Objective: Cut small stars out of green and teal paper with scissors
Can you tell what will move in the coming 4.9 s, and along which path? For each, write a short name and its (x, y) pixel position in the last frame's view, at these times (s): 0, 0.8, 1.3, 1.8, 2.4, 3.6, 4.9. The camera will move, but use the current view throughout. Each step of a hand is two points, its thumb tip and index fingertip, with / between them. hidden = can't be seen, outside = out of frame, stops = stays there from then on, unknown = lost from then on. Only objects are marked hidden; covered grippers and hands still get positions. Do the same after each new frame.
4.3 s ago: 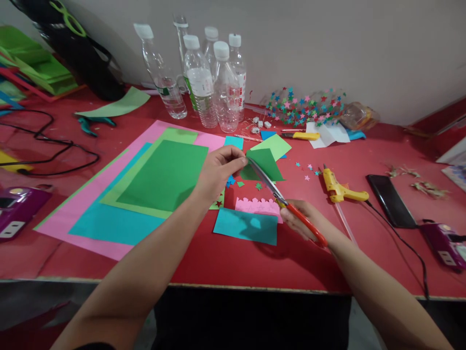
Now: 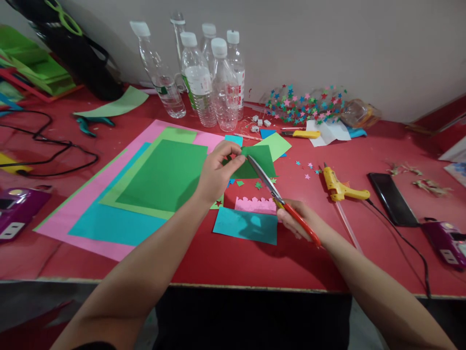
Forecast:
left hand: (245, 157)/(240, 162) (247, 163)/(243, 167) (247, 162)/(243, 164) (258, 162)/(256, 171) (247, 157)/(246, 159) stops

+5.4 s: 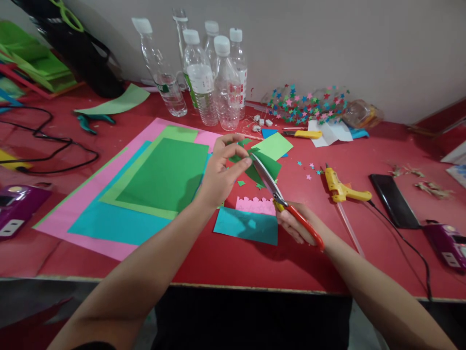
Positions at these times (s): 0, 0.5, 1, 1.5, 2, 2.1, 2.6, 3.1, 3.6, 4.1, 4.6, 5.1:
red and yellow handled scissors: (281, 201) (284, 201) (284, 203) (282, 201) (283, 201) (282, 201) (282, 201) (299, 187) (311, 175) (327, 176) (316, 176) (318, 175)
small dark green paper with star cutouts: (261, 166) (258, 167) (258, 166) (260, 168) (262, 168) (262, 168) (265, 167) (268, 168) (279, 183) (290, 182) (282, 189) (283, 188)
left hand: (250, 161)/(249, 163) (249, 163)/(246, 165) (248, 163)/(246, 164) (250, 163)/(247, 167) (251, 164)/(248, 168) (251, 163)/(248, 168) (252, 164)/(246, 170) (257, 169)/(252, 172) (272, 181)/(265, 184) (263, 173)/(260, 176) (256, 183)/(254, 186) (256, 186)/(256, 192)
right hand: (279, 210)/(284, 223) (279, 214)/(291, 223) (276, 214)/(291, 222) (279, 209)/(283, 225) (274, 211)/(287, 221) (274, 210)/(285, 221) (274, 210)/(287, 220) (286, 197)/(293, 208) (291, 188)/(301, 202) (303, 184)/(313, 197) (293, 190)/(305, 200) (295, 188)/(305, 198)

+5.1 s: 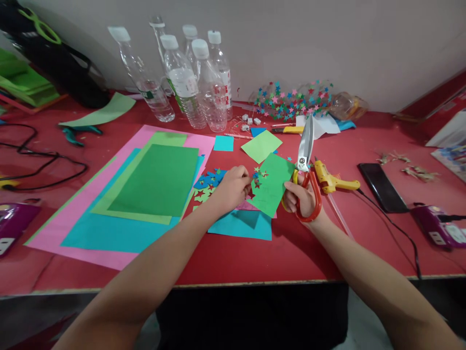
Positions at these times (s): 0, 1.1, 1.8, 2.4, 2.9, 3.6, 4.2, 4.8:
red and yellow handled scissors: (304, 168) (291, 179) (275, 194) stops
small dark green paper with star cutouts: (272, 184) (243, 142) (219, 130) (226, 132) stops
left hand: (248, 184)/(249, 190) (252, 167)/(250, 180) (237, 156)/(236, 167) (242, 161)/(242, 171) stops
right hand: (283, 183)/(294, 191) (279, 189)/(283, 195) (265, 208)/(274, 209) (265, 210)/(281, 214) (266, 207)/(280, 215) stops

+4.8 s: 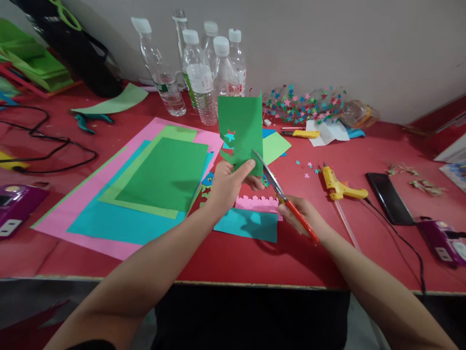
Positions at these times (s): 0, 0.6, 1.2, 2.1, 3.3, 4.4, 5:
small dark green paper with star cutouts: (242, 134) (236, 144) (235, 150) (237, 149) (253, 126) (261, 134) (262, 136)
left hand: (257, 161)/(255, 174) (254, 160)/(251, 157) (257, 162)/(250, 165) (259, 162)/(252, 164) (250, 154)/(247, 155) (249, 155)/(246, 165) (250, 157)/(248, 168)
right hand: (273, 207)/(288, 215) (280, 204)/(290, 217) (274, 205)/(279, 220) (275, 206)/(284, 218) stops

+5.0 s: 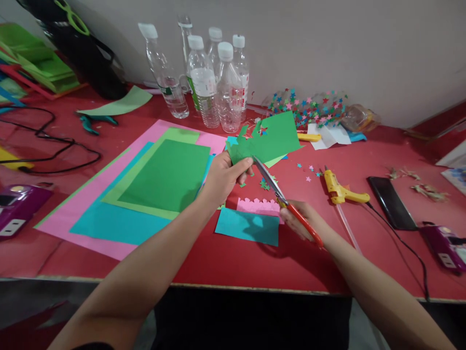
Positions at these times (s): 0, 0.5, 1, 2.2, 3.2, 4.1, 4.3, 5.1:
small dark green paper with star cutouts: (265, 139) (263, 141) (266, 132) (255, 136) (268, 154) (269, 155) (268, 157) (263, 157)
left hand: (253, 159)/(250, 171) (250, 157)/(248, 165) (256, 158)/(252, 167) (260, 163)/(256, 171) (249, 156)/(245, 159) (251, 155)/(243, 163) (252, 157)/(245, 164) (251, 159)/(247, 162)

